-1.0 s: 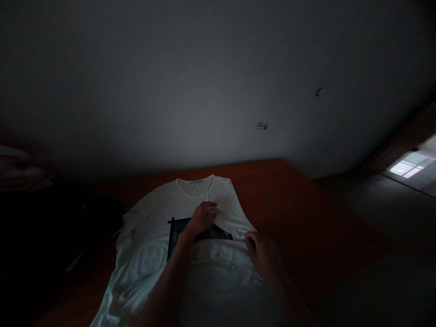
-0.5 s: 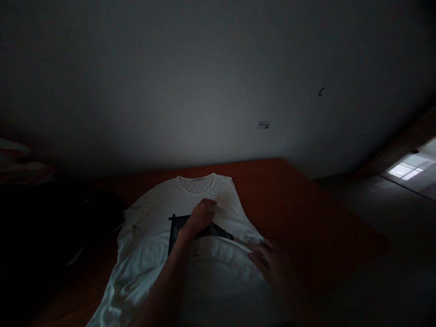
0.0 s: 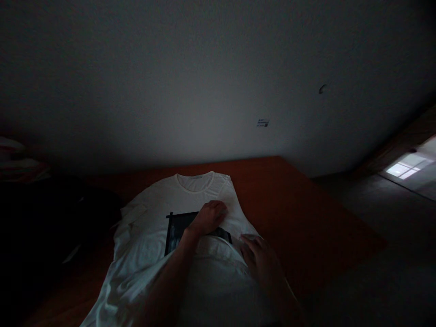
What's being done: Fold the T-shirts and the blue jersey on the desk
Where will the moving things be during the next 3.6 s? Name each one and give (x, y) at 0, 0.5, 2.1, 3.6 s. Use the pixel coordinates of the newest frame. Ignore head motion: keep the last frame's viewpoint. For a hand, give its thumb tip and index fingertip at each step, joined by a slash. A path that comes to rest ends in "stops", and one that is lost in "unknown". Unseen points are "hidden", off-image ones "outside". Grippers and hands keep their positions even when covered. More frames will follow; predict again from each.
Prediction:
white T-shirt with dark print: (194, 247) (197, 248) (190, 244) (182, 256)
left hand: (223, 215)/(227, 210) (227, 219)/(226, 212) (111, 230)/(118, 221) (129, 252)/(136, 236)
right hand: (244, 248)/(241, 238) (245, 254)/(243, 241) (215, 264)/(212, 254) (160, 215)/(167, 216)

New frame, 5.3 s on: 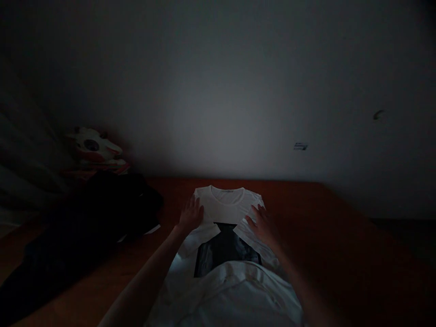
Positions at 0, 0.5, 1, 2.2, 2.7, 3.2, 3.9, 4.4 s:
white T-shirt with dark print: (228, 256) (226, 247) (225, 246) (222, 249) (225, 253) (225, 256) (227, 271) (229, 246)
left hand: (203, 211)/(204, 202) (204, 204)/(205, 202) (205, 215)/(206, 205) (177, 292)/(182, 265) (148, 294)/(166, 276) (150, 286)/(167, 269) (131, 278)/(138, 277) (159, 213)/(165, 210)
right hand: (248, 219)/(250, 209) (240, 216)/(247, 204) (235, 219)/(241, 206) (271, 270)/(269, 255) (296, 273)/(292, 266) (303, 282)/(295, 271) (319, 291)/(313, 292) (296, 228)/(287, 214)

